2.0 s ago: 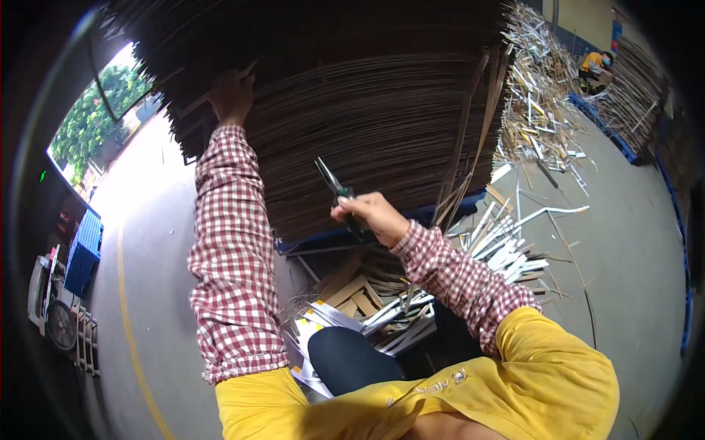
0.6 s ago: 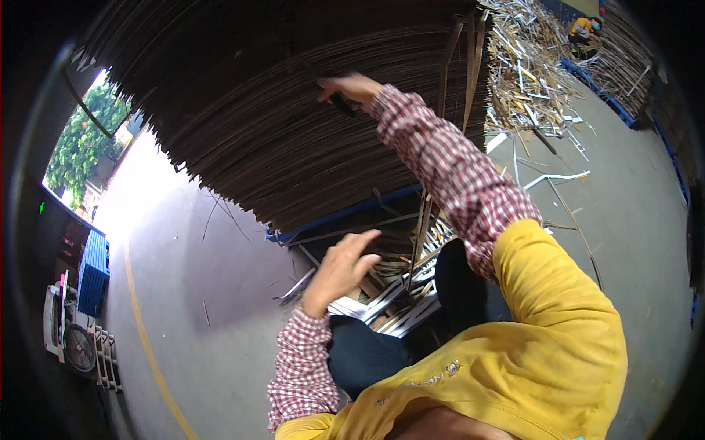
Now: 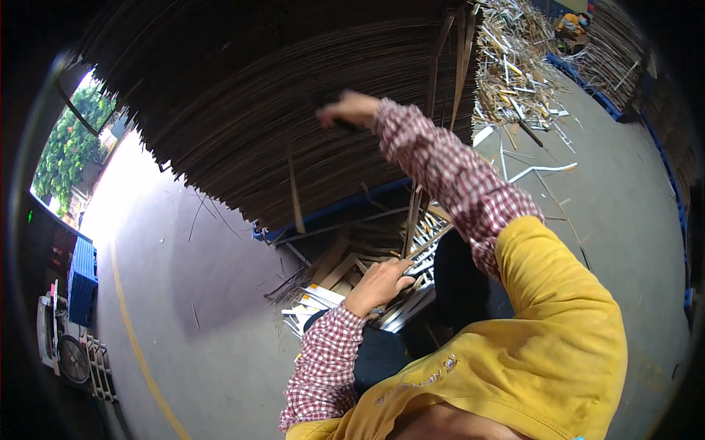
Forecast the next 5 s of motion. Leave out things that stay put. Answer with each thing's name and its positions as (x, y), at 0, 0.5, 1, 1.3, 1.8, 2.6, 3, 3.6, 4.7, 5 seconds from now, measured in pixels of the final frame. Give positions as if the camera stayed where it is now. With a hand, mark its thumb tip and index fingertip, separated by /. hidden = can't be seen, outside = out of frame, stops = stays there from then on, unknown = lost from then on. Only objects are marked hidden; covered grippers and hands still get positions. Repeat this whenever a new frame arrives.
dark-handled long-nose pliers: (333, 113) (329, 114) (405, 128) (321, 89) (435, 173) (313, 90) (451, 174) (387, 151) (366, 122) (310, 89)
brown cardboard trim strip: hidden (300, 88) (394, 198) hidden hidden hidden hidden hidden hidden hidden
brown cardboard trim strip: hidden hidden hidden hidden (407, 191) (393, 219) hidden hidden hidden hidden
left hand: (411, 281)/(411, 263) (400, 270)/(396, 257) (413, 272)/(412, 257) (392, 266)/(387, 255) (386, 272)/(384, 256) (384, 267)/(379, 254) (386, 271)/(384, 255) (388, 273)/(377, 268) (400, 270)/(396, 255) (387, 267)/(380, 254)
right hand: (316, 116)/(327, 126) (324, 119)/(337, 133) (421, 145)/(418, 151) (295, 75)/(304, 89) (429, 181)/(440, 178) (293, 83)/(299, 93) (445, 184)/(457, 189) (399, 171)/(399, 179) (368, 138)/(377, 147) (299, 99)/(309, 110)

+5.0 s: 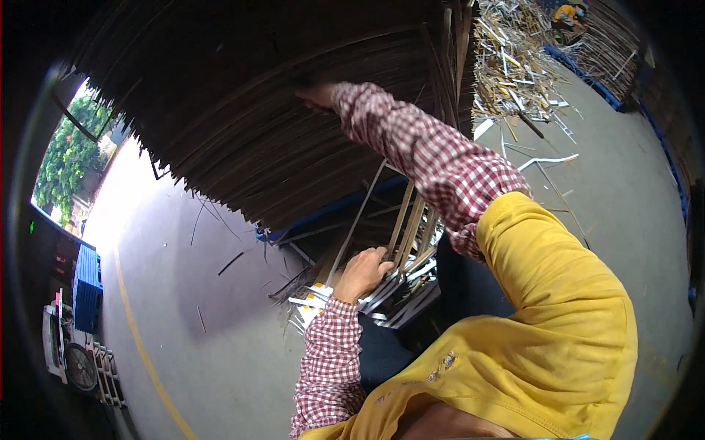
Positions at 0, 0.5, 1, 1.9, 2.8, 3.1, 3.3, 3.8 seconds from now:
dark-handled long-nose pliers: (307, 87) (425, 177) (313, 92) (324, 102) (449, 188) (349, 110) (342, 103) (357, 149)
left hand: (392, 264)/(384, 251) (401, 270)/(395, 256) (391, 264)/(385, 253) (396, 264)/(387, 255) (380, 280)/(376, 264) (385, 277)/(380, 260) (384, 274)/(379, 258) (397, 276)/(391, 261)
right hand: (297, 98)/(307, 108) (433, 185)/(443, 177) (290, 86)/(304, 101) (298, 93)/(306, 106) (448, 200)/(451, 200) (324, 108)/(338, 115) (316, 93)/(323, 103) (349, 153)/(362, 160)

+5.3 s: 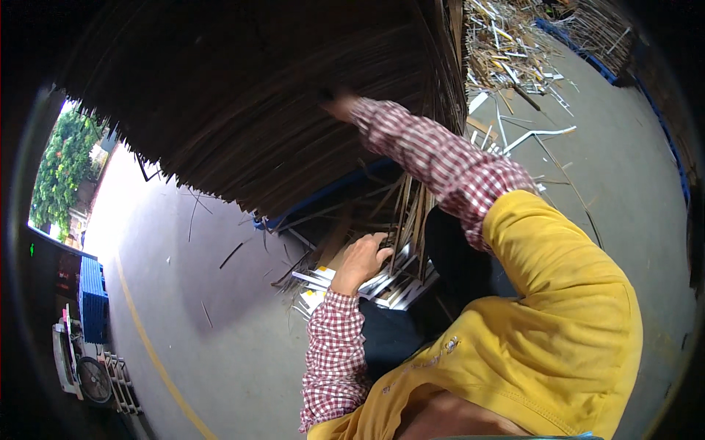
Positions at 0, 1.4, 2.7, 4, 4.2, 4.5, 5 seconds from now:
dark-handled long-nose pliers: (327, 97) (318, 90) (353, 114) (345, 120) (457, 172) (383, 139) (368, 154)
brown cardboard trim strip: hidden hidden hidden (312, 93) (433, 182) (402, 195) hidden
left hand: (389, 250)/(383, 235) (394, 250)/(387, 234) (391, 246)/(385, 231) (403, 249)/(400, 232) (403, 252)/(400, 234) (422, 251)/(421, 232) (394, 246)/(389, 232)
right hand: (321, 105)/(332, 110) (312, 98)/(324, 105) (347, 119)/(356, 122) (343, 133)/(357, 134) (451, 184)/(465, 184) (389, 153)/(396, 158) (370, 156)/(378, 148)

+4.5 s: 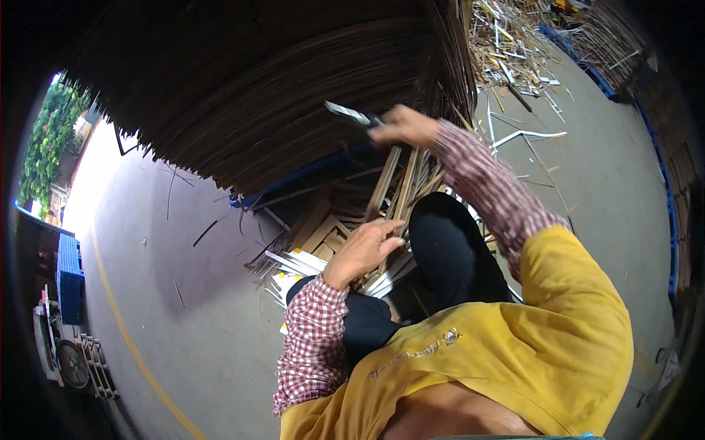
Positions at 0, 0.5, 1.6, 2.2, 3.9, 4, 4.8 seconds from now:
dark-handled long-nose pliers: (369, 122) (351, 136) (412, 160) (371, 102) (326, 87) (323, 86) (345, 107)
left hand: (400, 241)/(401, 222) (372, 234)/(367, 218) (356, 209)/(355, 194) (290, 119)/(286, 113) (325, 165)/(319, 156) (324, 166)/(318, 156) (322, 161)/(319, 153)
right hand: (374, 137)/(381, 142) (354, 139)/(363, 131) (406, 165)/(417, 163) (375, 121)/(373, 125) (304, 81)/(312, 93) (299, 78)/(308, 91) (339, 117)/(349, 125)

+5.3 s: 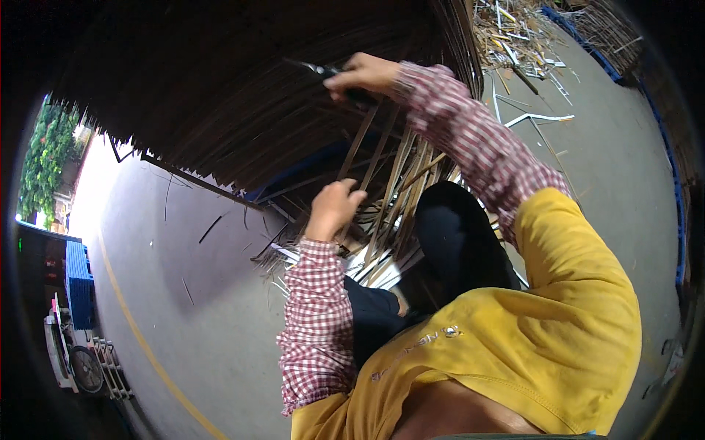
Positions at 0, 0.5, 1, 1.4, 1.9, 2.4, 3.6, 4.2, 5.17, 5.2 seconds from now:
dark-handled long-nose pliers: (332, 75) (322, 80) (395, 136) (332, 91) (443, 142) (344, 86) (395, 117) (344, 105) (330, 95) (333, 96)
thin brown cardboard strip: hidden hidden hidden hidden hidden hidden hidden (233, 218) (282, 324) (290, 329)
left hand: (360, 191)/(351, 181) (365, 186)/(355, 171) (350, 173)/(344, 161) (345, 174)/(340, 162) (335, 174)/(331, 162) (337, 168)/(333, 157) (312, 80)/(305, 70) (274, 215)/(276, 211) (324, 268)/(318, 262) (321, 265)/(315, 259)
right hand: (330, 89)/(339, 98) (312, 89)/(324, 96) (402, 145)/(410, 151) (306, 77)/(312, 89) (442, 150)/(455, 148) (314, 80)/(324, 91) (395, 130)/(399, 137) (334, 107)/(344, 112) (323, 105)/(331, 108) (325, 107)/(333, 110)

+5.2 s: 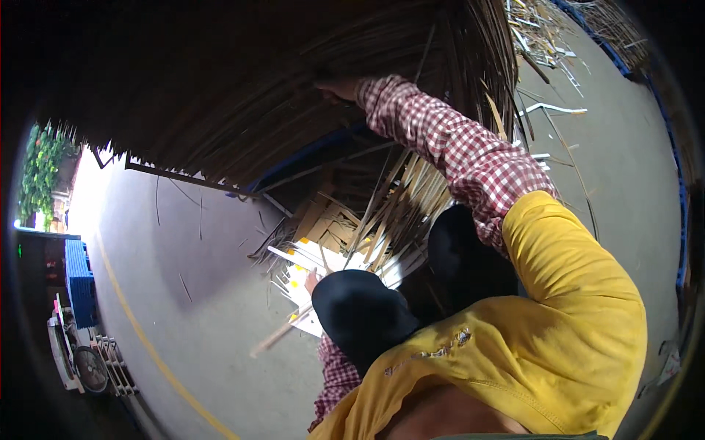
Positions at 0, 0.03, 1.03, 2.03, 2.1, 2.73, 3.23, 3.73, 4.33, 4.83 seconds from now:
dark-handled long-nose pliers: (326, 81) (330, 83) (365, 99) (344, 103) (334, 103) (420, 174) (334, 96) (447, 162) (334, 102) (449, 158)
bunch of brown cardboard strips: hidden hidden hidden hidden hidden hidden (303, 71) (402, 189) hidden hidden
bunch of brown cardboard strips: hidden hidden hidden hidden hidden hidden hidden hidden (302, 79) (410, 195)
left hand: (323, 272)/(317, 265) (320, 268)/(313, 261) (294, 149)/(305, 153) (385, 269)/(383, 250) (386, 269)/(384, 250) (395, 276)/(393, 255) (391, 273)/(391, 252) (388, 275)/(389, 257) (389, 272)/(388, 252) (382, 279)/(381, 258)
right hand: (318, 93)/(327, 96) (320, 95)/(330, 98) (355, 111)/(363, 115) (332, 110)/(343, 116) (324, 106)/(335, 111) (427, 184)/(435, 182) (313, 87)/(324, 97) (447, 175)/(451, 173) (310, 89)/(319, 108) (450, 170)/(462, 168)

